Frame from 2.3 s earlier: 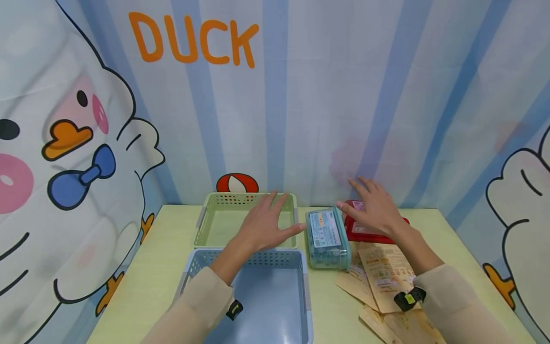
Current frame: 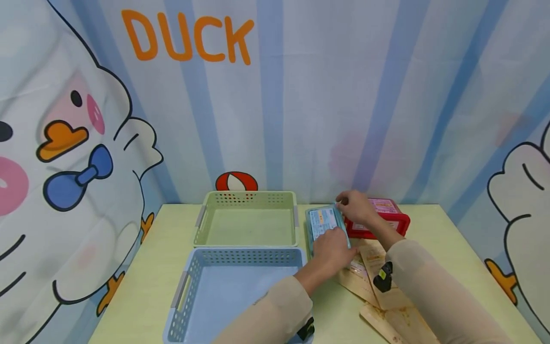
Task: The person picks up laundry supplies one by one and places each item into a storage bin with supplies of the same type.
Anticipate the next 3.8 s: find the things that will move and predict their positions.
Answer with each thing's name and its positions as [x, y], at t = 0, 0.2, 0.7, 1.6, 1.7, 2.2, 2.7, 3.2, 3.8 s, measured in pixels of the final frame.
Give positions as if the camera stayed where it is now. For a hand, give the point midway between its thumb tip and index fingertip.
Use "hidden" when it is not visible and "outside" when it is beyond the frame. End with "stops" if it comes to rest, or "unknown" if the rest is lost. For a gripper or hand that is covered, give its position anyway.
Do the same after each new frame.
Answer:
light blue laundry pod box: [327, 232] [327, 232] [325, 231] [323, 228] [324, 227] [328, 229] [335, 216] [330, 210] [321, 205]
left hand: [345, 242] [343, 241] [343, 244] [326, 232] [324, 229] [316, 222] [318, 213] [309, 210] [298, 208]
right hand: [331, 200] [331, 201] [328, 202] [327, 201] [327, 201] [331, 199] [338, 189] [338, 185] [333, 181]

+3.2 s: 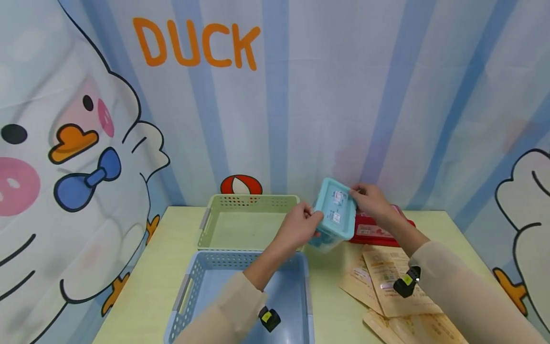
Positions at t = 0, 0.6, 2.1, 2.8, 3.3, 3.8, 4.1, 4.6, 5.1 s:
light blue laundry pod box: [333, 214] [325, 209] [287, 196] [273, 191] [255, 192] [246, 198] [242, 204] [241, 214] [239, 220]
left hand: [312, 214] [301, 212] [263, 209] [257, 210] [242, 211] [234, 215] [229, 219] [227, 226] [224, 233]
right hand: [342, 190] [337, 185] [310, 175] [290, 168] [273, 178] [265, 194] [259, 199] [256, 207] [256, 212]

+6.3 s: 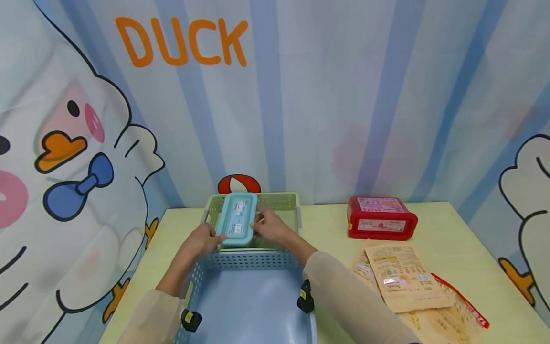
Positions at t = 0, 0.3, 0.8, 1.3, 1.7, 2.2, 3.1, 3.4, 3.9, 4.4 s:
left hand: [223, 235] [223, 234] [222, 233] [223, 234] [223, 232] [240, 216] [261, 201] unknown
right hand: [255, 211] [254, 211] [253, 212] [253, 212] [255, 213] [267, 212] [305, 185] [322, 188] [344, 183] [356, 182]

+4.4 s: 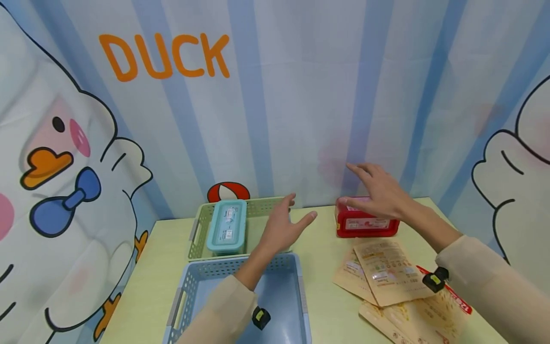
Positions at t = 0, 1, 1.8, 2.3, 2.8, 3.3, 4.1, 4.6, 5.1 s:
red laundry pod box: [367, 218] [367, 218] [366, 217] [366, 218] [361, 222] [355, 220] [343, 214] [338, 210] [332, 211]
left hand: [302, 201] [336, 213] [345, 219] [342, 217] [335, 221] [328, 213] [316, 205] [314, 198] [310, 202]
right hand: [340, 182] [355, 201] [360, 211] [358, 207] [355, 206] [353, 204] [347, 200] [342, 195] [337, 197]

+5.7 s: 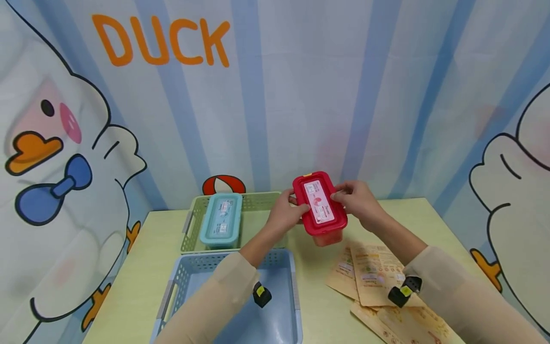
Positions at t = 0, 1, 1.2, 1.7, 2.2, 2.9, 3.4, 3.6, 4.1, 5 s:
red laundry pod box: [320, 207] [302, 200] [296, 199] [279, 197] [265, 197] [259, 205] [262, 214] [263, 216] stops
left hand: [300, 197] [285, 189] [280, 188] [266, 186] [253, 185] [249, 197] [254, 206] [255, 209] [256, 212] [258, 213]
right hand: [327, 192] [310, 186] [305, 187] [290, 187] [277, 185] [272, 195] [275, 203] [275, 206] [276, 209] [276, 214]

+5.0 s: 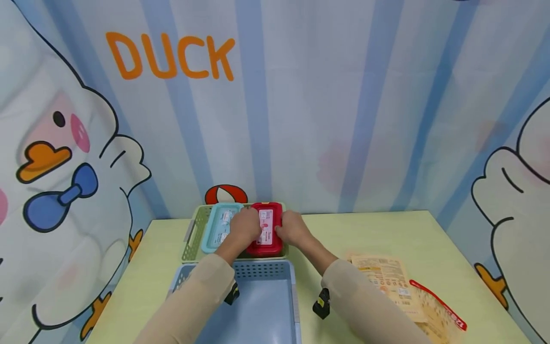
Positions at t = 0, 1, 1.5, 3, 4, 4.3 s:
left hand: [259, 222] [258, 222] [258, 225] [277, 216] [295, 218] [306, 223]
right hand: [277, 223] [277, 224] [278, 225] [296, 221] [320, 222] [325, 225]

